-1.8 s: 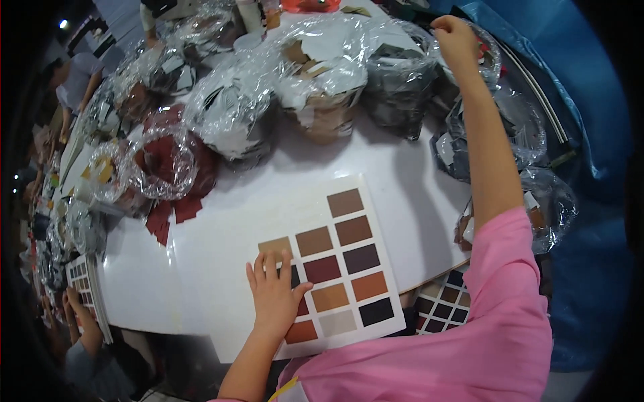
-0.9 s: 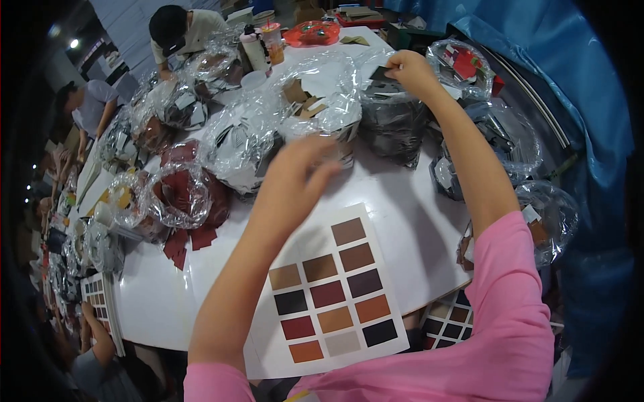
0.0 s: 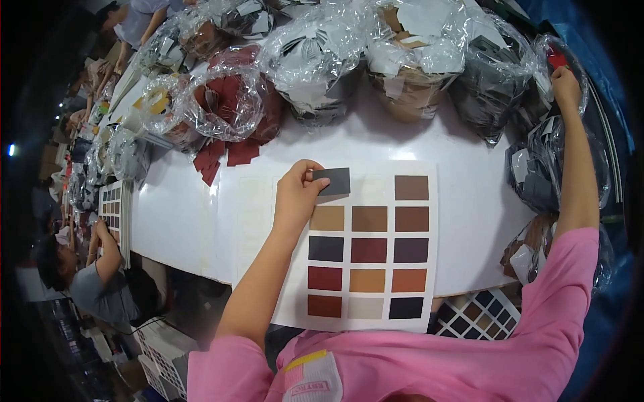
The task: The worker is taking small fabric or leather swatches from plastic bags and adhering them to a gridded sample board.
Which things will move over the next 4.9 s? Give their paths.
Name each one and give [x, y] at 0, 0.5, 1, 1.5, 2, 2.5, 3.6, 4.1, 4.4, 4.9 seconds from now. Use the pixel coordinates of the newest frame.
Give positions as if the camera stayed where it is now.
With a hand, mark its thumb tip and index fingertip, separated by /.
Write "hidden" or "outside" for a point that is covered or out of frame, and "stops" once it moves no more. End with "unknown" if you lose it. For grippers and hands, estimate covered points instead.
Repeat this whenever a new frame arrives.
dark olive-brown swatch: hidden hidden [388, 178] [373, 187] [371, 187] [372, 187] hidden [371, 186] stops
brown swatch: hidden hidden hidden hidden hidden hidden [567, 264] [582, 263] [606, 245] [606, 264]
navy blue swatch: hidden hidden hidden hidden hidden hidden hidden [583, 136] [513, 123] [584, 124]
left hand: [326, 183]/[321, 174] [325, 187]/[319, 176] [324, 187]/[318, 173] [342, 206]/[344, 197] [348, 212]/[355, 195] [354, 212]/[358, 197] [568, 130]/[573, 129] [581, 140]/[588, 122] [511, 125]/[515, 105] [583, 130]/[580, 116]

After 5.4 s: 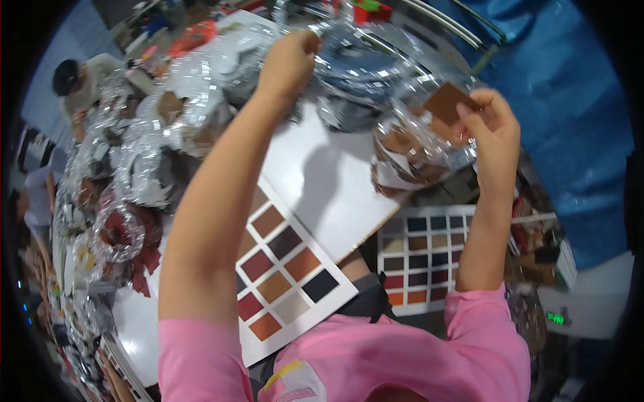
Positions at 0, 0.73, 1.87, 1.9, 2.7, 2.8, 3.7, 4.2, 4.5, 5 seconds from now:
brown swatch: [450, 107] [519, 151] [194, 286] stops
navy blue swatch: hidden hidden [145, 266] [145, 268] [144, 282] [156, 277] [189, 262] stops
navy blue swatch: hidden hidden [150, 280] [151, 281] hidden hidden [157, 301] [157, 301] [157, 301] [162, 298]
left hand: [310, 49]/[314, 43] [363, 47]/[364, 43] [143, 269]/[139, 266] [144, 272]/[141, 268] [145, 285]/[139, 280] [154, 278]/[149, 274] [186, 265]/[180, 260] [188, 266]/[179, 260] [187, 267]/[174, 259] [163, 303]/[155, 304]
right hand: [462, 107]/[465, 98] [532, 154]/[537, 145] [205, 274]/[207, 272] [206, 273]/[209, 271] [212, 273]/[212, 266] [212, 274]/[210, 263] [215, 270]/[214, 259] [213, 270]/[203, 255] [210, 267]/[200, 257] [212, 264]/[202, 253]

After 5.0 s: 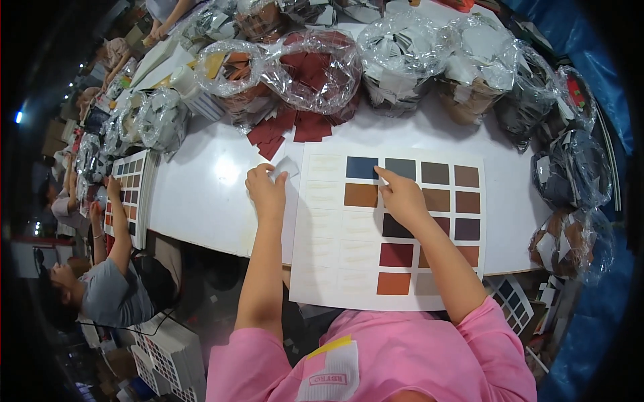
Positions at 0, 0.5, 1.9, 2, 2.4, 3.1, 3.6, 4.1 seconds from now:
white sample board, mostly filled: [388, 226] [388, 226] [383, 226] [384, 226] [287, 222] [233, 226] [218, 232] [218, 232]
navy blue swatch: [286, 169] [367, 216] [276, 236] [284, 235] [196, 240] [234, 201] [434, 217] [500, 218]
left hand: [277, 174]/[268, 167] [352, 222]/[358, 220] [271, 235]/[274, 230] [276, 234]/[279, 229] [193, 244]/[193, 235] [229, 201]/[227, 196] [408, 206]/[406, 197] [244, 69]/[244, 71]
right hand: [387, 188]/[381, 170] [392, 211]/[382, 205] [484, 246]/[480, 235] [486, 251]/[485, 234] [408, 240]/[405, 221] [404, 213]/[396, 198] [446, 215]/[442, 197] [506, 218]/[509, 213]

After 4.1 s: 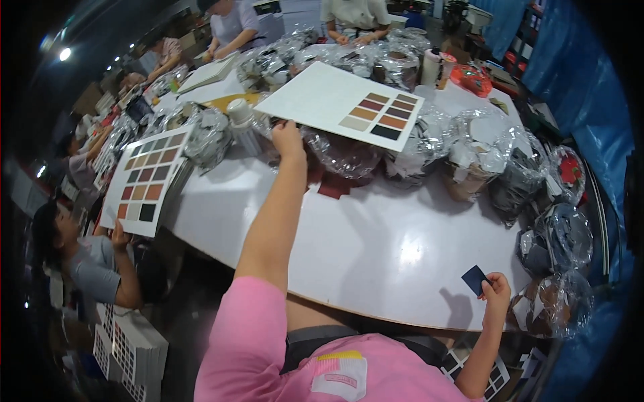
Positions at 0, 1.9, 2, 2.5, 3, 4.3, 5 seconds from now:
white sample board, partly filled: [344, 104] [379, 278] stops
navy blue swatch: [476, 280] [380, 279] [368, 250] [355, 220] stops
brown swatch: hidden hidden hidden [567, 304] [583, 305] [355, 247] [355, 248]
left hand: [288, 122]/[287, 123] [371, 277]/[368, 272] [355, 250]/[351, 247] [348, 217]/[343, 210] [348, 222]/[345, 210] [332, 257]/[338, 247] [339, 262]/[343, 249]
right hand: [482, 282]/[485, 277] [547, 290]/[552, 284] [570, 305]/[576, 300] [568, 312]/[570, 309] [587, 306]/[592, 301] [366, 248]/[369, 250] [367, 251]/[375, 243]

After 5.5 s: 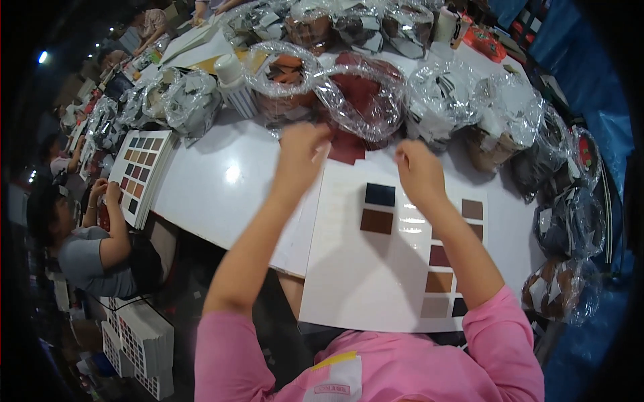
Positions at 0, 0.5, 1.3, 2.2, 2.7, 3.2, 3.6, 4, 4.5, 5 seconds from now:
orange swatch: hidden hidden [296, 73] [399, 265] [395, 263] [404, 273] [410, 277] [413, 275] [407, 272] [370, 270]
dark red swatch: hidden hidden hidden [404, 304] [403, 302] [403, 301] [404, 302] [403, 300] [405, 303] [419, 275]
left hand: [328, 151]/[327, 134] [294, 86]/[287, 85] [286, 75]/[283, 72] [388, 262]/[387, 254] [382, 257]/[382, 248] [391, 266]/[392, 259] [398, 270]/[397, 264] [400, 269]/[400, 262] [393, 266]/[392, 259] [350, 265]/[348, 257]
right hand: [398, 162]/[400, 158] [371, 102]/[367, 100] [381, 82]/[379, 78] [410, 303]/[414, 302] [408, 303]/[413, 299] [409, 301]/[419, 290] [409, 301]/[419, 290] [407, 300]/[418, 287] [409, 305]/[417, 290] [425, 274]/[424, 265]

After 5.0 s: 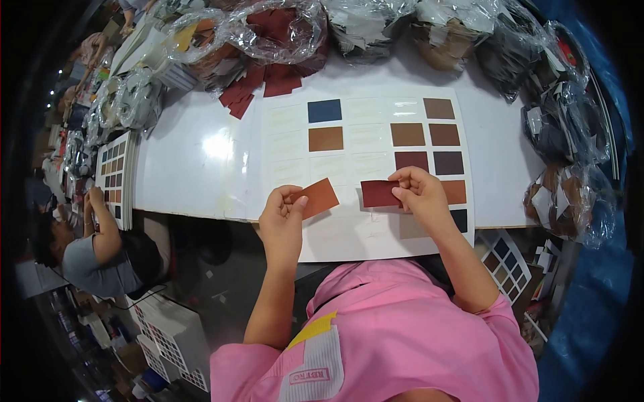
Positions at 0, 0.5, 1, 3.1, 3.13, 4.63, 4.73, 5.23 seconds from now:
orange swatch: [317, 198] [324, 207] [338, 215] [377, 228] stops
tan swatch: hidden hidden hidden hidden hidden [389, 119] [374, 125] [367, 134]
black swatch: hidden hidden hidden hidden hidden [345, 67] [319, 103] [306, 143]
left hand: [302, 198]/[299, 190] [312, 207]/[310, 198] [327, 213]/[325, 204] [364, 217]/[353, 191] [359, 203]/[347, 177] [329, 73]/[326, 63] [312, 111]/[310, 102] [294, 145]/[292, 139]
right hand: [395, 192]/[391, 182] [387, 195]/[384, 185] [385, 197]/[386, 180] [399, 205]/[410, 201] [404, 188]/[414, 184] [404, 110]/[406, 109] [389, 120]/[393, 120] [374, 130]/[382, 132]

